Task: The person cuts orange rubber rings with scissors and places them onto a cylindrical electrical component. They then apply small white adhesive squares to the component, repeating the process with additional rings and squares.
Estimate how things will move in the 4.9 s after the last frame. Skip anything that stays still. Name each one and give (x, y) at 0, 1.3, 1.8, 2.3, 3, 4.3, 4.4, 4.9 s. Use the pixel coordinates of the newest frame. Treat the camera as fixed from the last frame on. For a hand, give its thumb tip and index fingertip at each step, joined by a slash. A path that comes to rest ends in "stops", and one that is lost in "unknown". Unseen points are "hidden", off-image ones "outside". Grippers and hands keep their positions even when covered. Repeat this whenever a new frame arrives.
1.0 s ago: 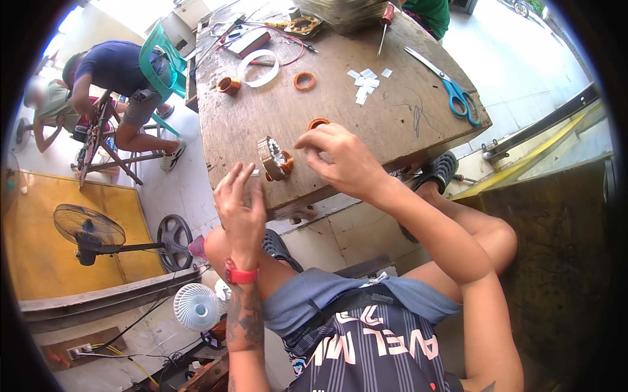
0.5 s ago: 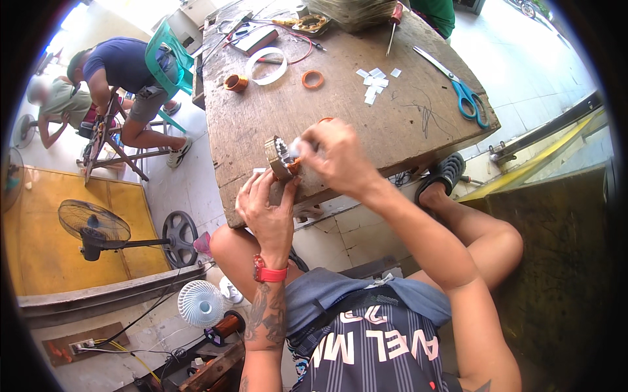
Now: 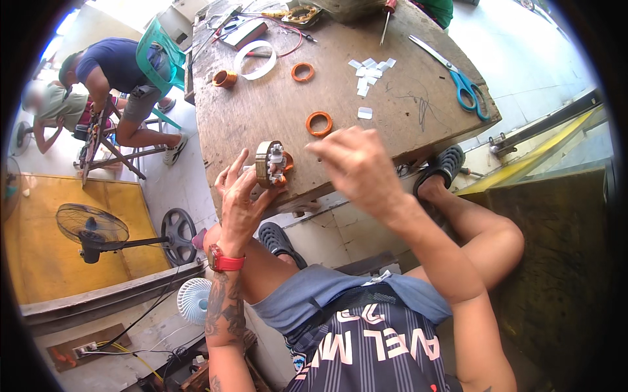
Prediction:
small white insulation square: (310, 146) (287, 168) (284, 172) (282, 172) hidden hidden hidden hidden
left hand: (280, 189)/(274, 170) (282, 190)/(272, 170) (281, 191)/(274, 165) (282, 189)/(273, 171) (245, 177)/(242, 160) (254, 165)/(260, 146) (255, 164)/(259, 145) (249, 156)/(250, 139)
right hand: (322, 161)/(314, 145) (298, 177)/(294, 164) (294, 179)/(291, 167) (299, 186)/(290, 169) (316, 161)/(314, 142) (290, 155)/(292, 148) (289, 154)/(290, 147) (284, 158)/(286, 148)

